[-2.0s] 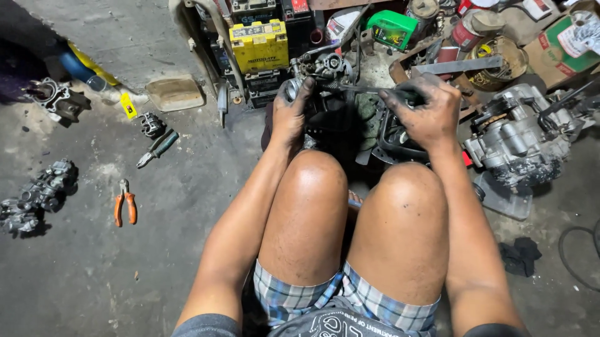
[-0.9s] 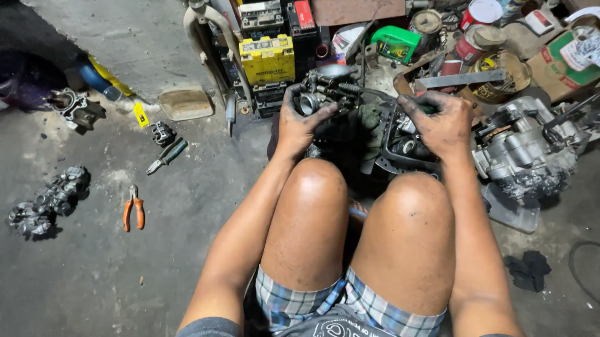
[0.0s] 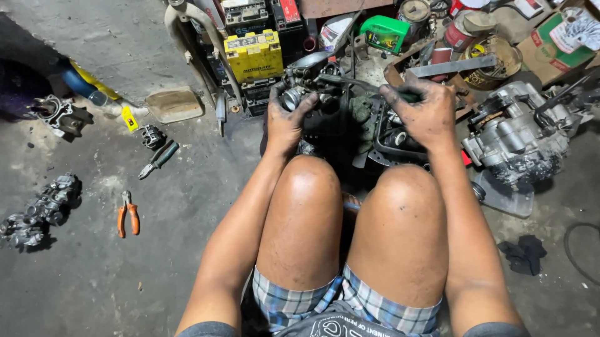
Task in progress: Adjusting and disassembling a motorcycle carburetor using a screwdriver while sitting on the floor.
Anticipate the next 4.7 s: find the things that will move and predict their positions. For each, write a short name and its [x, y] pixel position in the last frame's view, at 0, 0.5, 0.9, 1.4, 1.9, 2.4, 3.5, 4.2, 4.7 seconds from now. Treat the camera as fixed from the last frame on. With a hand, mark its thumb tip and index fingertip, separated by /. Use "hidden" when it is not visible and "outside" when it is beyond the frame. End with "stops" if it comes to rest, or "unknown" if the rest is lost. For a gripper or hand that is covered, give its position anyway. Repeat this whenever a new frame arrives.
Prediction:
metal carburetor: [313, 81] [316, 86] [319, 88] [321, 88] [319, 93] [321, 96] [313, 88] [306, 82] [304, 85]
green-handled toothbrush: [369, 86] [376, 82] [375, 83] [374, 85] [369, 87] [360, 89] [363, 113] [357, 92] [355, 98]
left hand: [318, 97]/[295, 87] [311, 97]/[297, 91] [315, 98]/[303, 91] [316, 100]/[305, 93] [314, 97]/[304, 95] [324, 104]/[311, 95] [295, 93]/[298, 100] [295, 94]/[290, 97] [304, 95]/[293, 95]
right hand: [385, 89]/[396, 101] [391, 84]/[402, 90] [388, 84]/[401, 92] [388, 86]/[401, 92] [383, 87]/[397, 93] [374, 87]/[387, 92] [374, 123]/[376, 118] [372, 90]/[385, 94] [371, 99]/[386, 102]

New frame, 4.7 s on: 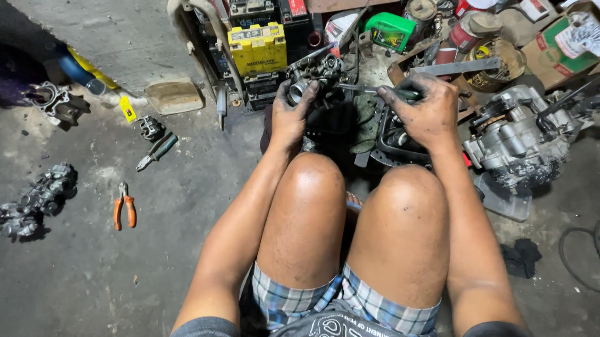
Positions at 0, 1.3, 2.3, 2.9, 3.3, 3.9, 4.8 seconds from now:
metal carburetor: [315, 74] [306, 66] [313, 68] [324, 79] [325, 90] [314, 81] [315, 77]
green-handled toothbrush: [367, 89] [366, 89] [385, 92] [390, 86] [380, 85] [377, 82] [370, 88]
left hand: [315, 84]/[303, 84] [318, 82]/[295, 80] [310, 80]/[292, 74] [315, 92]/[300, 78] [340, 105]/[312, 72] [332, 90]/[292, 73] [334, 87]/[294, 73]
right hand: [383, 91]/[398, 94] [385, 91]/[396, 101] [400, 96]/[407, 97] [401, 86]/[415, 91] [394, 84]/[406, 85] [395, 90]/[405, 95] [391, 100]/[396, 110]

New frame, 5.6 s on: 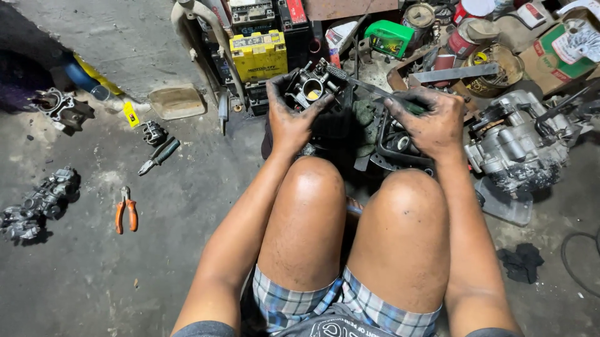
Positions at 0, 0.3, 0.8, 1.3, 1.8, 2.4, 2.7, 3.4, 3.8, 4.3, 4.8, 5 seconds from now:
metal carburetor: [313, 87] [314, 88] [313, 88] [314, 87] [311, 85] [306, 85] [320, 89] [305, 91] [306, 99] [304, 98] [294, 93] [302, 91]
green-handled toothbrush: [375, 90] [373, 91] [369, 96] [377, 91] [377, 90] [376, 90] [372, 83] [368, 88] [364, 94] [363, 101] [362, 95] [359, 109]
left hand: [332, 97]/[291, 79] [334, 100]/[292, 80] [332, 98]/[291, 80] [332, 98]/[292, 82] [325, 95]/[285, 79] [321, 94]/[281, 80] [333, 102]/[295, 80] [270, 73]/[288, 92] [270, 65]/[293, 84] [265, 63]/[287, 84] [255, 72]/[290, 69] [263, 74]/[291, 71]
right hand: [391, 103]/[397, 104] [386, 105]/[394, 104] [382, 109]/[394, 108] [385, 103]/[394, 104] [392, 102]/[397, 101] [395, 106]/[399, 103] [388, 97]/[390, 101] [386, 100]/[391, 104] [380, 104]/[388, 104] [385, 110]/[387, 109] [382, 109]/[381, 101] [374, 119]/[376, 110]

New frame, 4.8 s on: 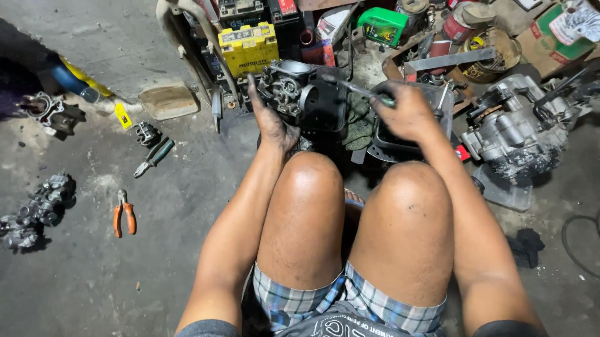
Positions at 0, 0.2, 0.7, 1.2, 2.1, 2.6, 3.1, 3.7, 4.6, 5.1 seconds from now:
metal carburetor: [286, 89] [295, 87] [297, 86] [296, 80] [302, 79] [302, 76] [302, 77] [301, 75] [303, 76] [306, 75]
green-handled toothbrush: [356, 89] [353, 103] [354, 103] [360, 85] [358, 84] [352, 93] [354, 90] [360, 86] [355, 90] [354, 97]
left hand: [245, 69]/[281, 65] [253, 71]/[283, 67] [270, 76]/[281, 62] [271, 69]/[270, 85] [279, 73]/[273, 79] [283, 69]/[272, 75] [283, 72]/[272, 78] stops
right hand: [377, 102]/[376, 94] [368, 113]/[371, 103] [375, 116]/[375, 101] [375, 97]/[376, 91] [371, 94]/[372, 94] [368, 101]/[372, 97] [369, 102]/[372, 98] [379, 96]/[378, 97] [377, 103]/[375, 97] [377, 107]/[376, 104]

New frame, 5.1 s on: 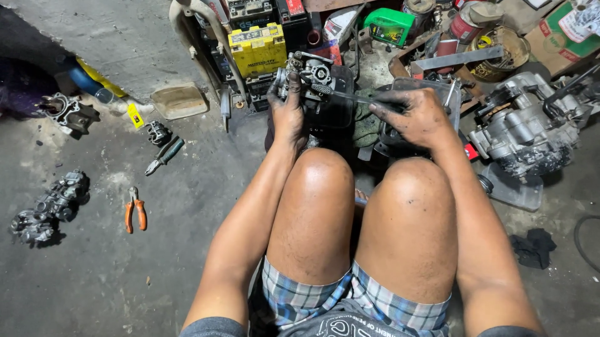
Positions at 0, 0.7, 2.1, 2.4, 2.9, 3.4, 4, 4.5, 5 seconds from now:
metal carburetor: [308, 77] [305, 77] [299, 72] [299, 69] [299, 73] stops
green-handled toothbrush: [356, 97] [374, 81] [368, 114] [380, 72] [371, 85] [373, 81] [373, 84] [382, 75] [377, 81]
left hand: [288, 75]/[274, 84] [283, 73]/[277, 78] [283, 68]/[282, 71] [283, 81]/[289, 74] [286, 75]/[277, 80] [290, 76]/[286, 80] [293, 77]/[282, 84] [296, 74]/[278, 84] [287, 74]/[295, 73]
right hand: [379, 106]/[378, 104] [384, 93]/[388, 86] [382, 119]/[383, 112] [396, 85]/[398, 80] [388, 94]/[393, 89] [390, 91]/[395, 87] [389, 95]/[396, 90] [394, 88]/[401, 85] [396, 91]/[400, 88]

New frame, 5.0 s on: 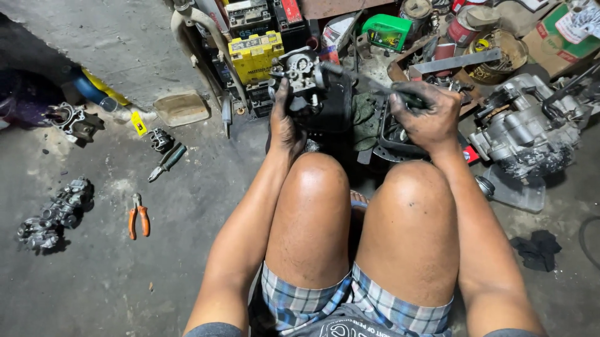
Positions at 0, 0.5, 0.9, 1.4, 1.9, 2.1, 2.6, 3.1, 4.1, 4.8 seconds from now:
metal carburetor: [300, 78] [302, 81] [305, 84] [299, 82] [294, 77] [290, 74] [321, 85] stops
green-handled toothbrush: [373, 84] [376, 77] [365, 80] [376, 77] [369, 108] [374, 82] [371, 94] [366, 98] [364, 104] [362, 110]
left hand: [284, 80]/[292, 79] [277, 83]/[299, 87] [278, 83]/[301, 83] [267, 80]/[298, 79] [265, 76]/[296, 76] [259, 79]/[293, 77] [307, 91]/[300, 82] [320, 93]/[309, 84] stops
right hand: [392, 94]/[396, 91] [395, 90]/[395, 85] [388, 90]/[388, 85] [395, 89]/[397, 86] [380, 117]/[382, 116] [394, 94]/[393, 89] [387, 100]/[385, 93] [382, 103]/[389, 106] [378, 106]/[382, 114] [376, 112]/[387, 131]

